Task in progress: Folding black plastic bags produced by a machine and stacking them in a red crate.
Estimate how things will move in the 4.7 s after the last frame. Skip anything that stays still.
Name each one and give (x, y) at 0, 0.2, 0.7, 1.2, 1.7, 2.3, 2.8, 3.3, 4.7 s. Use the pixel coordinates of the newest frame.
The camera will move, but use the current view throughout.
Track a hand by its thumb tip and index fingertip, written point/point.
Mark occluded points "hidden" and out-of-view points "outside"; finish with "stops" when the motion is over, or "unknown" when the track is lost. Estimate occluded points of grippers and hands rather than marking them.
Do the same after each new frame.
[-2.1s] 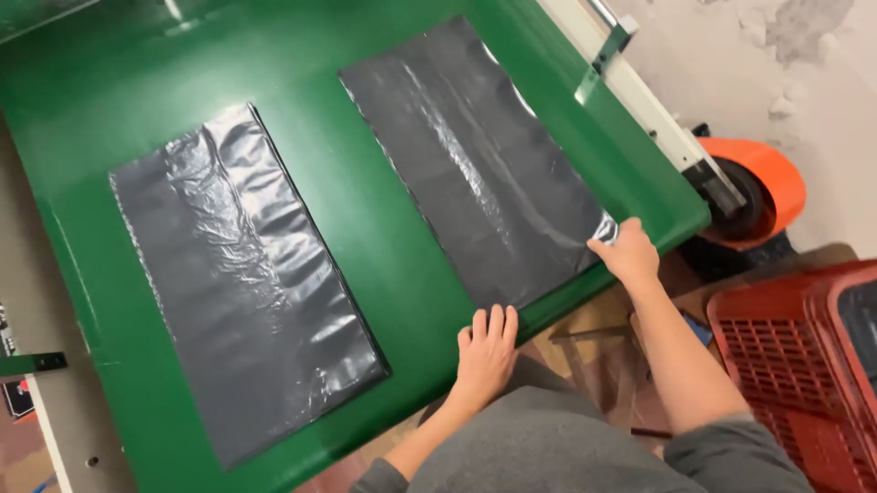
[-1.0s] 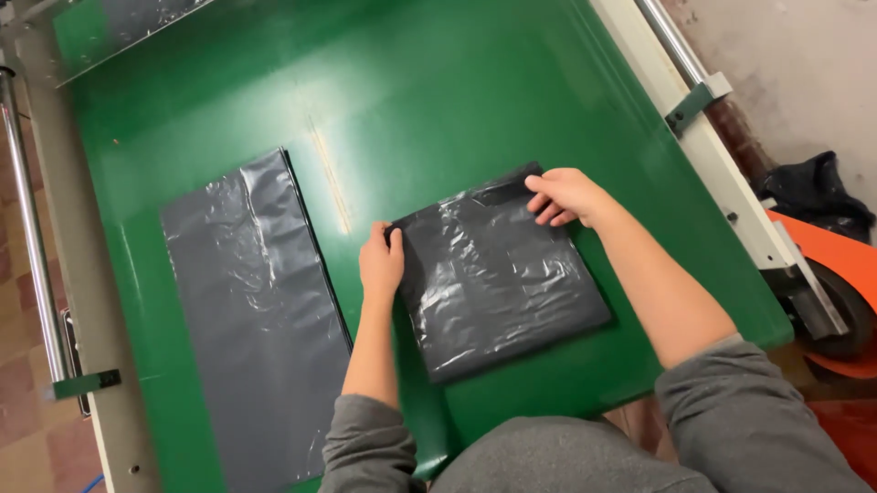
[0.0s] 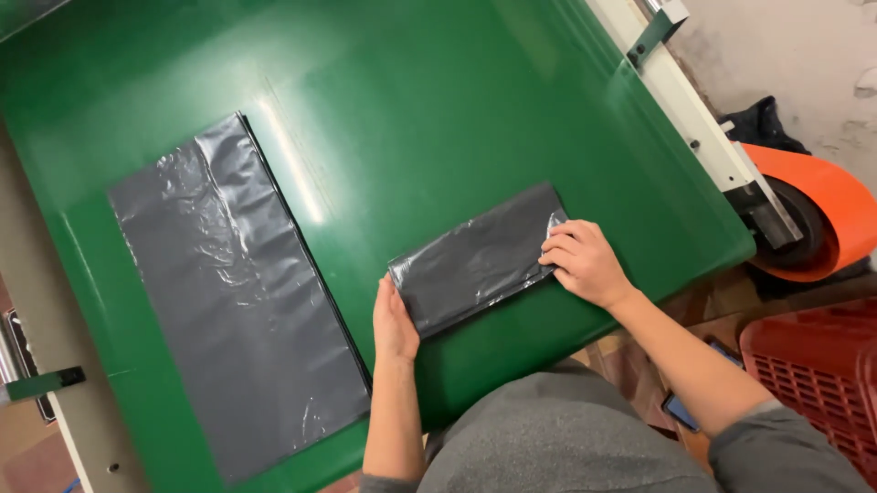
black plastic bag bundle: (477, 260) (482, 255) (476, 266) (503, 259) stops
black plastic bag bundle: (240, 299) (240, 299) (240, 299) (240, 299) (240, 299) (238, 316) (284, 312) (297, 272) (286, 342)
left hand: (374, 280)/(407, 262) (426, 274)/(391, 255) (472, 316)/(430, 266) (482, 259)/(487, 291) (444, 291)/(417, 274) (331, 439)/(286, 412) (178, 374)/(177, 365) (175, 252)/(168, 254) (299, 407)/(302, 397)
right hand: (556, 265)/(546, 259) (546, 274)/(545, 259) (504, 233)/(514, 184) (523, 312)/(515, 310) (586, 237)/(584, 245) (329, 397)/(332, 343) (395, 230)/(390, 276) (271, 191)/(265, 162) (307, 408)/(280, 398)

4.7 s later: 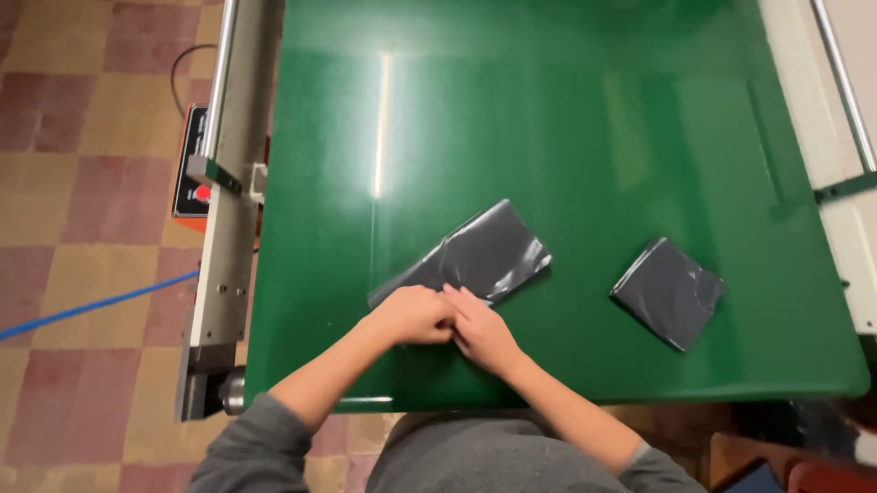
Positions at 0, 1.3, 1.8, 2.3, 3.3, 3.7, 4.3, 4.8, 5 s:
black plastic bag bundle: (667, 293) (671, 288) (725, 317) outside hidden hidden hidden hidden hidden
black plastic bag bundle: (466, 263) (685, 284) (749, 324) outside outside hidden hidden hidden hidden
black plastic bag bundle: hidden hidden hidden hidden outside outside outside (440, 235) (475, 271)
left hand: (444, 325)/(447, 318) (658, 261)/(639, 254) (696, 280)/(694, 262) outside outside (593, 425)/(588, 405) (495, 316)/(482, 278) (429, 390)/(437, 354) (396, 412)/(403, 389)
right hand: (455, 329)/(443, 306) (703, 288)/(735, 283) (768, 310)/(844, 285) outside outside (662, 343)/(662, 335) (534, 266)/(528, 262) (511, 336)/(517, 298) (560, 372)/(546, 375)

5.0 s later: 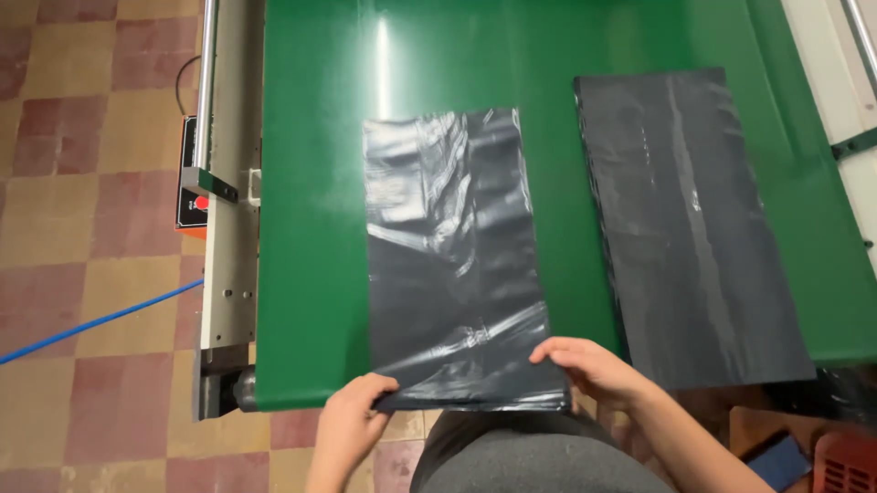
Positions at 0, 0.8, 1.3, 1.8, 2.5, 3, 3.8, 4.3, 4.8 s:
black plastic bag bundle: (459, 260) (455, 231) (463, 244) (463, 255) (484, 277) (494, 274) (481, 275) stops
black plastic bag bundle: (689, 226) (689, 226) (689, 226) (689, 226) (689, 226) (689, 226) outside (824, 151) outside
left hand: (383, 404)/(388, 382) (405, 158)/(394, 151) (352, 236)/(407, 229) (456, 247)/(435, 211) (458, 298)/(451, 303) (470, 247)/(451, 247) (673, 325)/(664, 318) (573, 144)/(556, 141) (643, 197)/(632, 203)
right hand: (547, 356)/(535, 359) (493, 150)/(495, 119) (516, 219)/(518, 209) (441, 255)/(438, 208) (472, 332)/(464, 315) (563, 343)/(558, 316) (813, 336)/(805, 325) (686, 135)/(685, 130) (686, 146)/(689, 136)

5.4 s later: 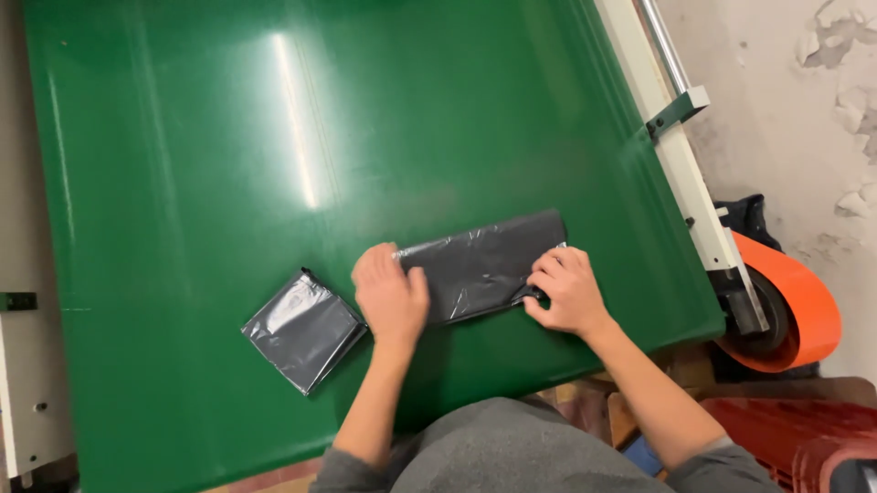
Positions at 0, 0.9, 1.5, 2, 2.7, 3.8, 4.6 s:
black plastic bag bundle: (304, 330) (304, 330) (304, 330) (304, 330) (305, 337) outside hidden
black plastic bag bundle: (480, 267) (483, 274) (512, 273) (311, 336) (289, 340) outside outside
left hand: (415, 268)/(391, 245) (465, 340)/(459, 329) (479, 257)/(459, 249) (282, 308)/(271, 288) (302, 299)/(287, 287) outside outside
right hand: (529, 295)/(529, 282) (476, 345)/(468, 322) (540, 281)/(527, 284) (356, 322)/(360, 281) (323, 332)/(333, 284) outside outside

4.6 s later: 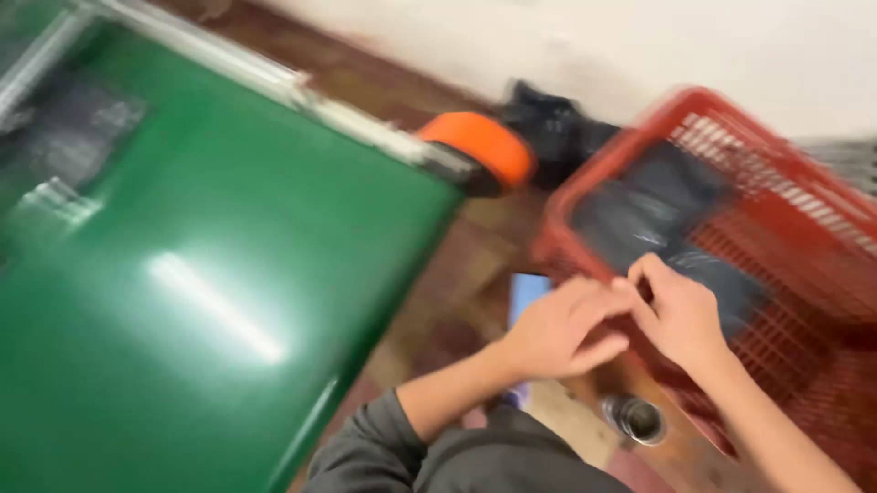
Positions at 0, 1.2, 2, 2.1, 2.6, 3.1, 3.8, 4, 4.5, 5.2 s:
black plastic bag bundle: (75, 130) (218, 308) (221, 288) (229, 281) (209, 280) (212, 321) (265, 319) (291, 296) (301, 284) (301, 284)
black plastic bag bundle: hidden (106, 490) (106, 490) (106, 490) (106, 490) (106, 490) (106, 490) (106, 490) (106, 490) (127, 478)
left hand: (621, 345)/(627, 301) (341, 419)/(304, 391) (138, 300)/(130, 303) (153, 295)/(151, 300) (169, 297)/(160, 303) (174, 368)/(211, 341) (279, 318)/(292, 338) (259, 295)/(280, 308) (240, 327)/(222, 336) outside
right hand: (621, 281)/(638, 278) (388, 275)/(406, 252) (245, 178)/(252, 206) (243, 185)/(259, 204) (245, 215)/(236, 206) (305, 282)/(289, 281) (325, 356)/(308, 358) (334, 293)/(325, 289) (354, 267)/(359, 266) outside

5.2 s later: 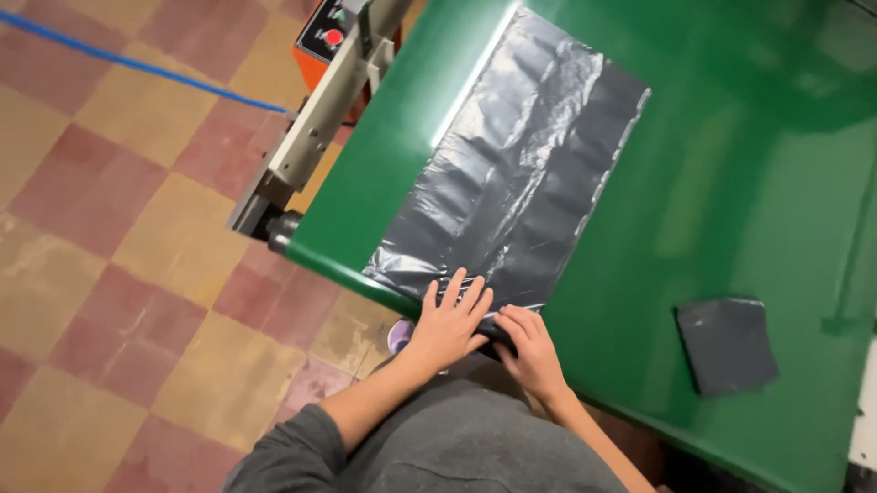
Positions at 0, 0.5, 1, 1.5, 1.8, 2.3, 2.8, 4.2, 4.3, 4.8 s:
black plastic bag bundle: (726, 346) (726, 346) (726, 346) (726, 346) (726, 346) (726, 346) (726, 346) (720, 345) (724, 347) outside
black plastic bag bundle: (510, 178) (528, 223) (516, 210) (509, 220) (507, 232) (515, 246) (519, 248) (659, 320) (649, 311) outside
left hand: (483, 343)/(487, 293) (478, 191)/(475, 187) (513, 95)/(499, 89) (441, 130)/(488, 153) (458, 182)/(448, 162) (495, 286)/(483, 281) (525, 218)/(503, 210) (740, 322)/(731, 288) (733, 321)/(731, 290) outside
right hand: (503, 345)/(499, 317) (626, 273)/(629, 266) (606, 149)/(622, 126) (598, 229)/(597, 219) (568, 271)/(567, 259) (494, 297)/(494, 278) (544, 271)/(544, 274) (765, 354)/(783, 355) (782, 365)/(806, 367) outside

